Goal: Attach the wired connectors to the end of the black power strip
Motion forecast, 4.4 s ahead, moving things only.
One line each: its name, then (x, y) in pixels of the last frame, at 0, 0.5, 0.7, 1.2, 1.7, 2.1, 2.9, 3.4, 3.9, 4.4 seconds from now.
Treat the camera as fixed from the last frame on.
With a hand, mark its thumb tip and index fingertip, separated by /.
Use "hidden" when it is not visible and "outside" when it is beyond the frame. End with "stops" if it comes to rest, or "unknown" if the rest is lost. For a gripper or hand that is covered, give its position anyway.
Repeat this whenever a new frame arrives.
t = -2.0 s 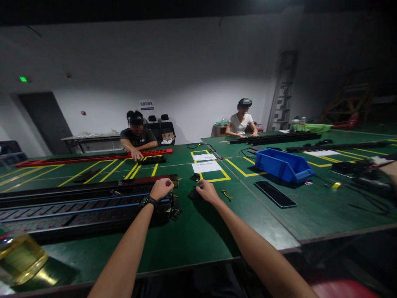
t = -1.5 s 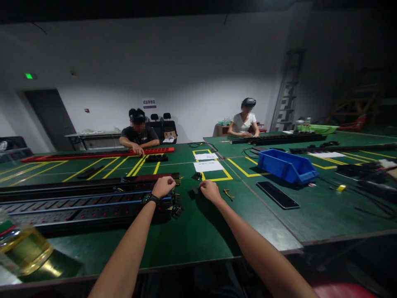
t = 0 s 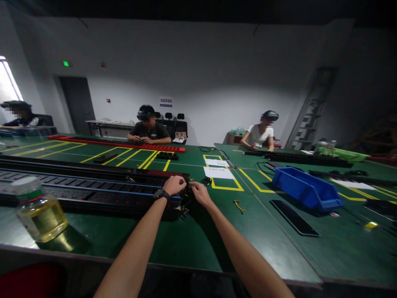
short yellow wire: (239, 206) (239, 206) (239, 206) (239, 206) hidden hidden hidden (192, 182) (196, 185) (196, 185)
left hand: (186, 183)/(185, 186) (185, 176)/(185, 183) (185, 175)/(185, 183) (187, 173)/(187, 180) (176, 217)/(180, 221) (173, 222)/(176, 224) (171, 226)/(176, 227) stops
right hand: (194, 187)/(188, 184) (192, 189)/(185, 181) (189, 190)/(183, 181) (192, 191)/(185, 183) (216, 191)/(214, 187) (226, 195)/(224, 198) (193, 181)/(191, 182) (196, 179)/(194, 179) (208, 180)/(206, 176) (206, 181)/(207, 185)

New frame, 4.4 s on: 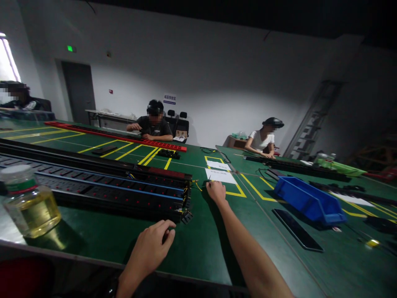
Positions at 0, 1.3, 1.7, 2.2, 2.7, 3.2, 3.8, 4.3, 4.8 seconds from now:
small black wired connector: (208, 184) (196, 182) stops
black connector block: (187, 218) (187, 218) (187, 218) (192, 212) (197, 209) (223, 199) (228, 201) (232, 203) (232, 203)
right hand: (208, 183)/(208, 187) (195, 183)/(195, 182) (197, 183)/(198, 181) (192, 204)/(189, 203) (193, 206)/(192, 208) (222, 194)/(224, 199) (206, 196)/(206, 193) (189, 214)/(182, 208) (186, 212)/(181, 208)

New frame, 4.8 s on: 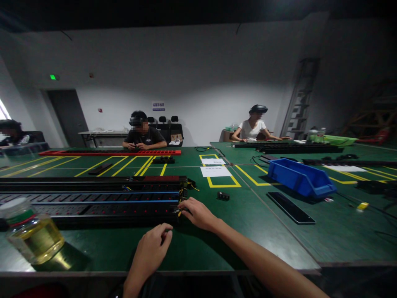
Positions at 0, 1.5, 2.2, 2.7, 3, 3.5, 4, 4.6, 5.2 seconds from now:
black rectangular socket module: hidden hidden hidden hidden (187, 196) (201, 187) (221, 189) (220, 194) (222, 197)
right hand: (183, 213)/(178, 210) (184, 211)/(178, 204) (233, 189)/(232, 192) (186, 201)/(182, 191) (183, 205)/(182, 202) (207, 184)/(203, 182) (226, 184)/(224, 182) (225, 191)/(225, 192) (187, 194)/(186, 192)

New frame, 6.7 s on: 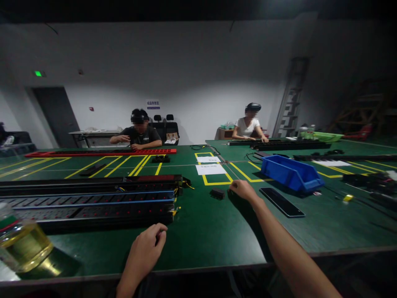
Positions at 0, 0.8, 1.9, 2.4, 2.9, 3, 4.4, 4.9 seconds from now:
black rectangular socket module: (217, 195) (217, 195) (215, 188) stops
right hand: (232, 186)/(231, 188) (183, 187)/(183, 191) (214, 180)/(219, 186) (213, 182)/(220, 185) (212, 182)/(217, 184) (206, 181)/(209, 180) (222, 179)/(224, 180) (192, 177)/(191, 179)

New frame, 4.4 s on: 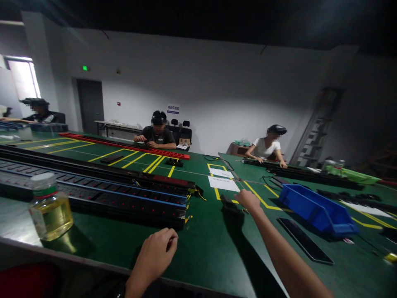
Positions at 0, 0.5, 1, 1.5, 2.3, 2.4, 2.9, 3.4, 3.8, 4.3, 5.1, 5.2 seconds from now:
small black wired connector: (198, 191) (199, 189) hidden hidden (210, 191) stops
right hand: (236, 196)/(238, 198) (205, 187)/(204, 189) (201, 189)/(202, 187) (199, 191)/(198, 193) (226, 197)/(224, 196) (235, 202)/(232, 201) (238, 207)/(234, 206) (227, 204)/(225, 205) (217, 211)/(215, 212) (212, 213)/(210, 214) stops

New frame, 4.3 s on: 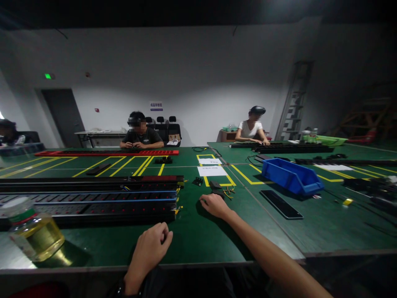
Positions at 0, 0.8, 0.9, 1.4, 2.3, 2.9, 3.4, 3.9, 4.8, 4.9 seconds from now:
left hand: (169, 232)/(166, 240) (169, 232)/(165, 240) (168, 232)/(165, 240) (168, 232)/(165, 240) (168, 232)/(165, 240) (168, 231)/(165, 240) (168, 231)/(165, 240) (169, 231)/(166, 239) (168, 223)/(167, 230) (171, 214)/(172, 216)
right hand: (202, 201)/(201, 202) (201, 201)/(200, 202) (202, 201)/(200, 202) (202, 201)/(200, 201) (202, 201)/(200, 200) (202, 201)/(200, 200) (204, 196)/(202, 197) (230, 188)/(228, 189) (208, 185)/(206, 184) (196, 190)/(194, 188)

